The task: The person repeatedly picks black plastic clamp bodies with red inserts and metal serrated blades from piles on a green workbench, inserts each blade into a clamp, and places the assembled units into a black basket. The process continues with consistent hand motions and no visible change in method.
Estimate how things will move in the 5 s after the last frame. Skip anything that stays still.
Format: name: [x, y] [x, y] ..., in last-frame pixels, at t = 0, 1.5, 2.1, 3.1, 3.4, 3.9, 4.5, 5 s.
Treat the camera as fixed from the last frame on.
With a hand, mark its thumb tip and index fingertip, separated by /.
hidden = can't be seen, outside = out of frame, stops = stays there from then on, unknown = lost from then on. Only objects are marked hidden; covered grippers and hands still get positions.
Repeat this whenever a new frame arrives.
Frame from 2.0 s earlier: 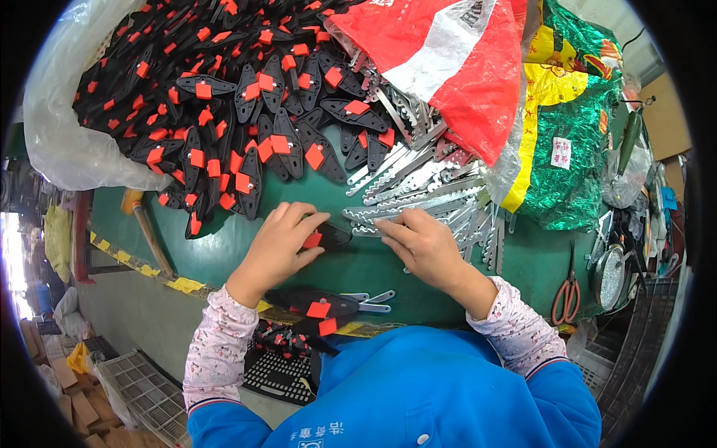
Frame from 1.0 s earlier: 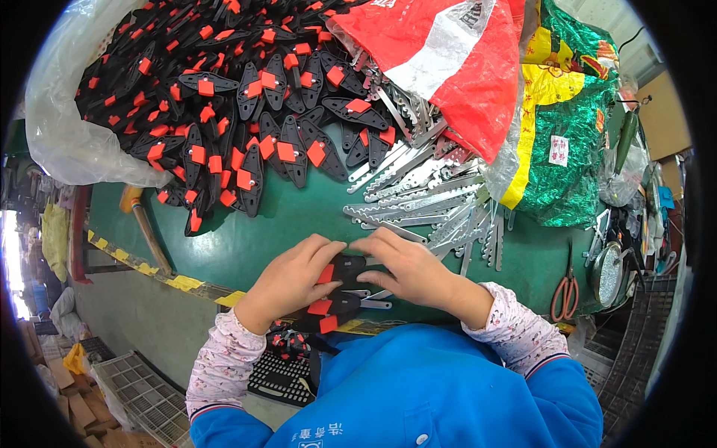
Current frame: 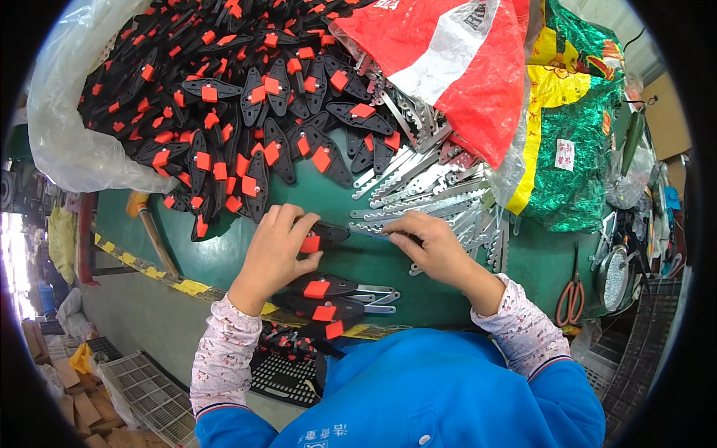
black clamp with red insert: [314, 237] [330, 265] [320, 278] stops
black clamp with red insert: [327, 157] [327, 157] [299, 188] [309, 241] [313, 234] [313, 238] [328, 238] [320, 252]
serrated metal blade: [383, 233] [368, 257] [374, 270] stops
serrated metal blade: hidden hidden hidden hidden [378, 183] [367, 213] [371, 226] [367, 243]
left hand: [313, 253]/[314, 218] [337, 277]/[336, 240] [318, 244]/[292, 193] [316, 253]/[305, 212] [320, 250]/[311, 208] [322, 255]/[315, 213] [339, 256]/[334, 216] [333, 262]/[323, 229]
right hand: [392, 240]/[386, 231] [360, 249]/[357, 231] [300, 220]/[314, 172] [388, 180]/[383, 173] [392, 190]/[393, 181] [383, 216]/[370, 208] [355, 243]/[348, 207] [356, 244]/[338, 230]

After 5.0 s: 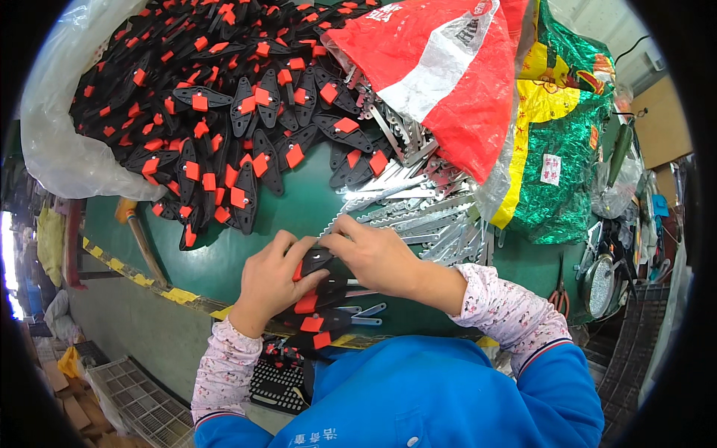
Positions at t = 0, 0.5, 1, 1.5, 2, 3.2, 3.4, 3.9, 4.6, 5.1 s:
black clamp with red insert: [308, 264] [302, 279] [295, 282] [295, 282] [295, 282] [295, 282] [295, 282] [295, 282] hidden hidden
black clamp with red insert: [370, 164] [334, 193] [272, 237] [268, 247] [304, 251] [294, 268] [294, 268] [294, 268] hidden hidden
black clamp with red insert: [244, 198] [244, 198] [244, 198] [244, 198] [244, 198] [299, 222] [291, 224] [287, 233] [328, 283] [245, 342]
serrated metal blade: [354, 256] [350, 273] [350, 273] [350, 273] [350, 273] [350, 273] [350, 273] [350, 273] hidden hidden
serrated metal blade: hidden hidden [336, 224] [328, 214] [345, 242] [346, 259] [346, 259] [346, 259] hidden hidden
serrated metal blade: hidden hidden hidden hidden hidden [359, 208] [373, 205] [358, 217] [352, 268] [294, 343]
left hand: [320, 274]/[311, 240] [312, 264]/[304, 237] [278, 249]/[266, 224] [281, 260]/[261, 220] [307, 272]/[305, 230] [293, 236]/[294, 204] [290, 243]/[285, 206] [282, 251]/[281, 214] [351, 316]/[339, 245] [284, 370]/[270, 325]
right hand: [344, 256]/[326, 242] [340, 212]/[328, 197] [348, 214]/[339, 206] [334, 212]/[328, 205] [343, 259]/[337, 233] [371, 213]/[370, 203] [381, 212]/[382, 203] [362, 222]/[368, 213] [343, 298]/[335, 251] [389, 202]/[388, 189]

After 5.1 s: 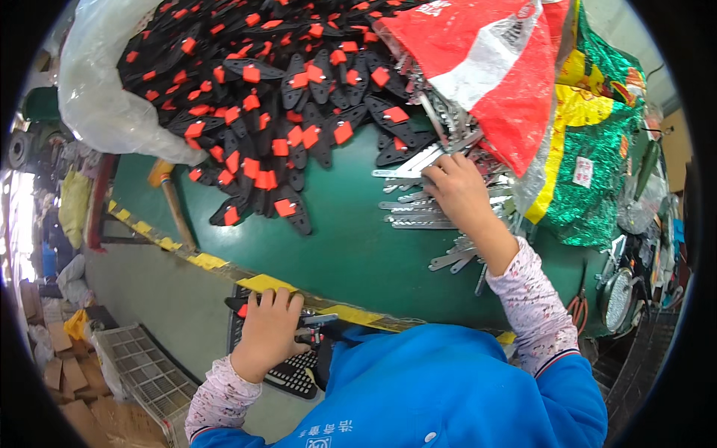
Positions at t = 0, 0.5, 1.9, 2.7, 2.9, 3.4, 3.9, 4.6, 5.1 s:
black clamp with red insert: hidden hidden [377, 276] [381, 317] stops
black clamp with red insert: hidden hidden [336, 225] [336, 225] [346, 233] [365, 276] [376, 294] [368, 304] [372, 298]
black clamp with red insert: [231, 212] [228, 214] [288, 226] stops
black clamp with red insert: hidden [269, 171] [332, 192] stops
serrated metal blade: hidden [379, 193] [415, 266] [426, 295] stops
serrated metal blade: hidden hidden [387, 197] [388, 206] [418, 209] [435, 231] [428, 276] [420, 296] [406, 273]
left hand: [304, 346]/[297, 298] [277, 188]/[256, 163] [371, 292]/[378, 252] [349, 255]/[330, 235] [356, 245]/[334, 211] [370, 289]/[359, 254] [374, 308]/[373, 275] [388, 313]/[376, 283] [328, 254]/[351, 227]
right hand: [427, 189]/[429, 175] [401, 191]/[405, 187] [418, 275]/[421, 263] [394, 210]/[399, 207] [415, 225]/[422, 222] [413, 245]/[413, 236] [409, 278]/[404, 279] [445, 281]/[443, 261] [460, 240]/[468, 232]

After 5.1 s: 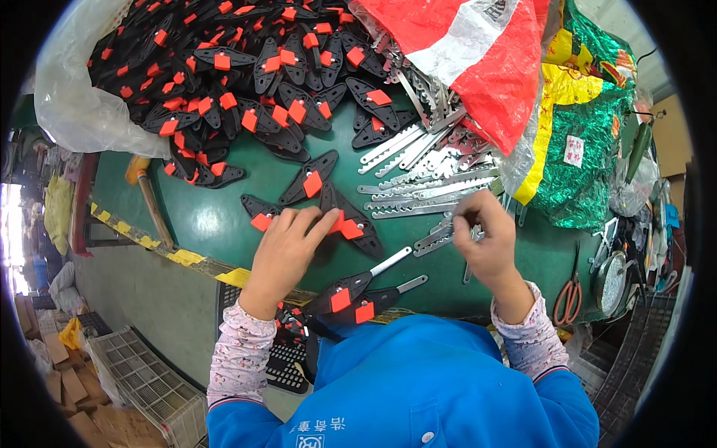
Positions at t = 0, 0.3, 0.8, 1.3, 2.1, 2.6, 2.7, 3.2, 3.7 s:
black clamp with red insert: [328, 213] [347, 232] [350, 259] [345, 258] [366, 287] [334, 287] [340, 301] stops
black clamp with red insert: [356, 226] [374, 225] [362, 219] [362, 219] [362, 219] [362, 219] [362, 219] [351, 243] [347, 258]
serrated metal blade: [450, 233] [440, 229] [430, 236] [433, 233] [415, 284] [368, 277] [372, 286] stops
serrated metal blade: hidden hidden hidden hidden [447, 234] [438, 241] [435, 241] [443, 242] [448, 228]
left hand: [307, 243]/[329, 213] [342, 255]/[349, 228] [346, 267]/[343, 243] [343, 269]/[344, 225] [364, 304]/[372, 261] [353, 296]/[343, 271] [353, 283]/[343, 259] [350, 262]/[351, 222] [354, 276]/[354, 232]
right hand: [446, 223]/[454, 215] [452, 218]/[451, 207] [428, 232]/[428, 226] [430, 236]/[431, 229] [414, 267]/[395, 276] [446, 244]/[433, 232] [441, 243]/[427, 231] [453, 261]/[447, 252] [478, 210]/[459, 201]

